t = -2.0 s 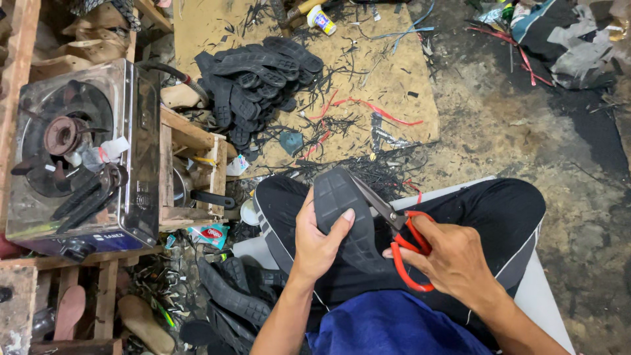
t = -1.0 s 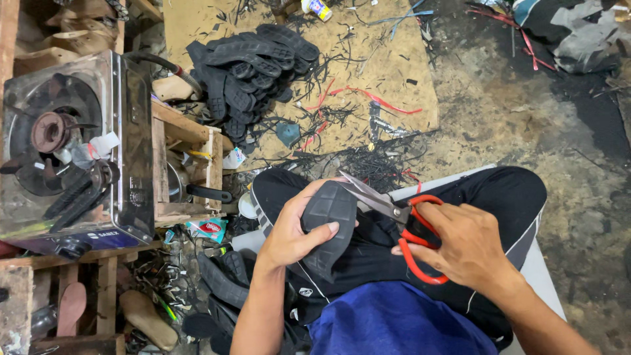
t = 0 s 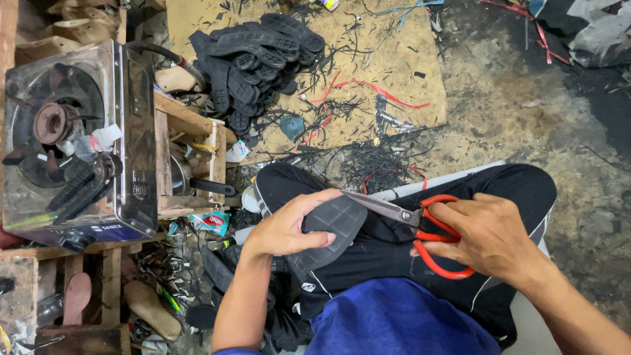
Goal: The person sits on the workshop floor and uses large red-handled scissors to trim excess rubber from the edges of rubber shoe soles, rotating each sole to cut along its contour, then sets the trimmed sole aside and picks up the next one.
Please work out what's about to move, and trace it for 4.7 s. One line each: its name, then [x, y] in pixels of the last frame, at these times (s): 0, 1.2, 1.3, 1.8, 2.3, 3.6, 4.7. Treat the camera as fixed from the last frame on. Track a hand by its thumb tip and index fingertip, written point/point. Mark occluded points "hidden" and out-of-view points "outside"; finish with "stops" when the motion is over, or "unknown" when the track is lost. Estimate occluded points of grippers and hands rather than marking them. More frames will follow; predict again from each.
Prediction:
large red-handled scissors: [412, 219] [388, 206] [386, 205] [388, 214] [389, 217] [391, 215] [399, 217]
black rubber shoe sole: [327, 232] [291, 188] [301, 189] [301, 180] [301, 181] [311, 187] [290, 176]
left hand: [329, 240]/[348, 201] [333, 194]/[280, 161] [333, 197]/[284, 161] [330, 197]/[293, 147] [328, 197]/[292, 147] [338, 211]/[310, 154] [318, 184]/[290, 158]
right hand: [421, 251]/[430, 210] [375, 243]/[404, 204] [374, 241]/[402, 201] [382, 256]/[404, 212] [383, 255]/[402, 217] [388, 252]/[405, 217] [394, 241]/[414, 218]

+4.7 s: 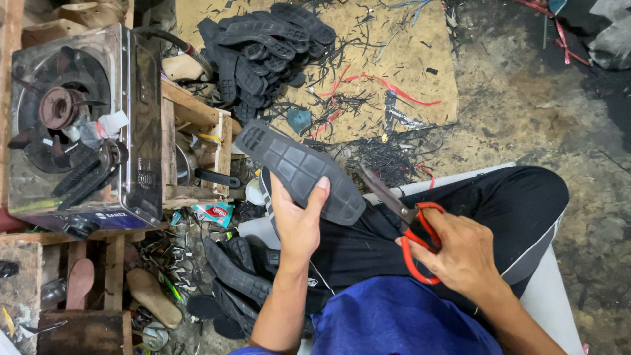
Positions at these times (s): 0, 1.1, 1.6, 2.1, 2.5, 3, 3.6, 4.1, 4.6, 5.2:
large red-handled scissors: [408, 217] [390, 205] [392, 214] [392, 222] [402, 223] [386, 210] [400, 212] [397, 218] [401, 222] [398, 223]
black rubber shoe sole: [299, 172] [320, 175] [325, 176] [325, 193] [317, 187] [340, 207] [318, 225] [316, 233] [308, 231] [319, 232]
left hand: [327, 180]/[299, 152] [340, 195]/[321, 166] [341, 194]/[325, 168] [320, 184]/[306, 155] [304, 173]/[296, 158] [337, 202]/[331, 179] [325, 212]/[333, 182] [324, 227]/[340, 199] [321, 227]/[341, 206] [328, 228]/[345, 206]
right hand: [402, 242]/[424, 219] [390, 238]/[413, 207] [390, 246]/[406, 218] [389, 250]/[402, 233] [400, 254]/[411, 222] [380, 242]/[400, 208] [407, 239]/[425, 210] [408, 245]/[420, 209] [412, 251]/[420, 213] [402, 254]/[420, 221]

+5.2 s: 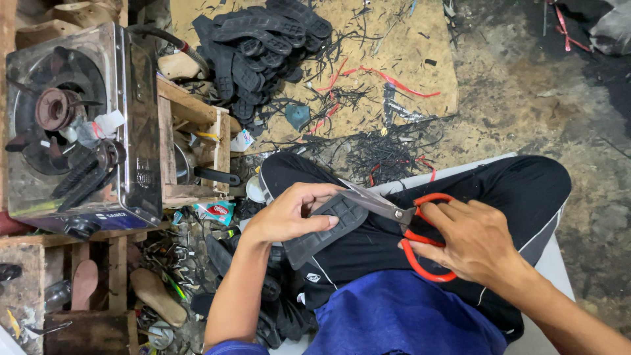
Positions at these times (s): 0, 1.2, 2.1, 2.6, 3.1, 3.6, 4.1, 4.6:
large red-handled scissors: [405, 217] [413, 212] [389, 208] [403, 204] [405, 209] [396, 205] [392, 205] [398, 216]
black rubber shoe sole: [325, 228] [302, 157] [301, 181] [279, 196] [377, 226] [357, 202] [359, 205] [349, 204]
left hand: [334, 224]/[351, 201] [337, 178]/[310, 141] [346, 190]/[294, 161] [331, 185]/[309, 170] [338, 184]/[334, 157] [344, 196]/[335, 173] [348, 199]/[339, 175] [332, 192]/[330, 168]
right hand: [409, 248]/[428, 214] [406, 236]/[416, 231] [374, 247]/[400, 203] [393, 239]/[392, 221] [380, 238]/[393, 226] [383, 248]/[413, 200] [376, 248]/[411, 206] [386, 257]/[417, 215]

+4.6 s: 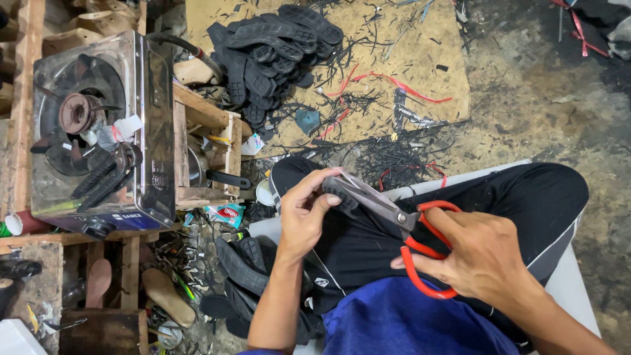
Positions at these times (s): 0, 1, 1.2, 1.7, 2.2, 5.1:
large red-handled scissors: [407, 222] [390, 228] [396, 227] [439, 212] [448, 210] hidden
black rubber shoe sole: [357, 209] [342, 213] [345, 223] [342, 231] [328, 234] hidden
left hand: [340, 196]/[339, 172] [301, 199]/[335, 154] [303, 189]/[333, 155] [303, 185]/[348, 165] [281, 189]/[309, 162] [342, 70]/[325, 54]
right hand: [394, 264]/[428, 222] [390, 264]/[403, 224] [399, 261]/[419, 225] [429, 244]/[455, 214] [446, 237]/[449, 218] unknown

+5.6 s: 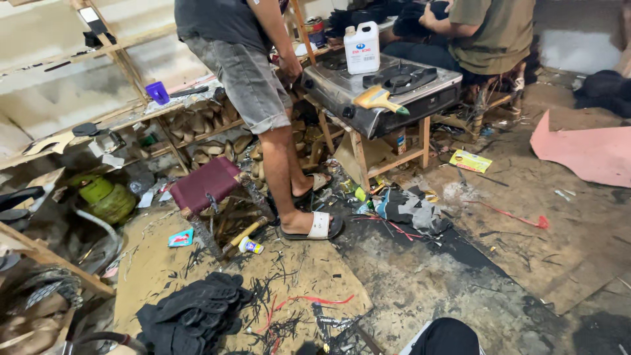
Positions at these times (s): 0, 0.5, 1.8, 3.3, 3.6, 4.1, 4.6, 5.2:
left hand: [286, 337]/[267, 327] [319, 346]/[298, 333] outside outside outside outside outside outside

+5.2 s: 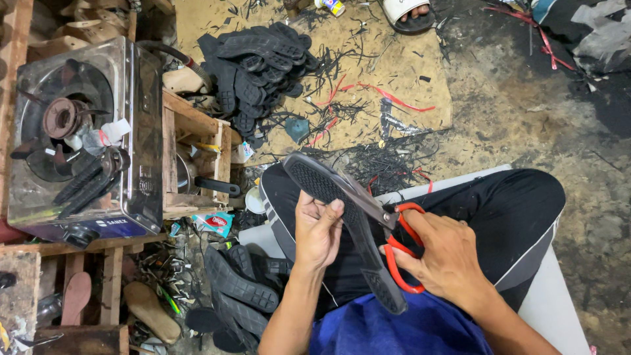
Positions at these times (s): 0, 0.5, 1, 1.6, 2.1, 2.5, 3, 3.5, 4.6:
large red-handled scissors: [388, 221] [387, 221] [390, 222] [390, 226] [381, 214] [395, 228] [406, 242] [427, 208] [377, 213]
black rubber shoe sole: [347, 221] [343, 221] [338, 219] [335, 211] [350, 222] [332, 223] [325, 227] [314, 207] [317, 183]
left hand: [341, 203]/[331, 182] [337, 202]/[328, 180] [336, 206]/[330, 180] [320, 196]/[315, 176] [343, 214]/[340, 196] [332, 217]/[333, 200] [325, 228]/[330, 210] [310, 190]/[301, 178] [335, 202]/[310, 171]
right hand: [387, 251]/[406, 219] [385, 251]/[406, 222] [389, 251]/[407, 222] [384, 255]/[401, 228] [374, 249]/[395, 211] [395, 261]/[412, 220] [413, 278]/[430, 242] [417, 224]/[420, 232] [363, 252]/[388, 211]

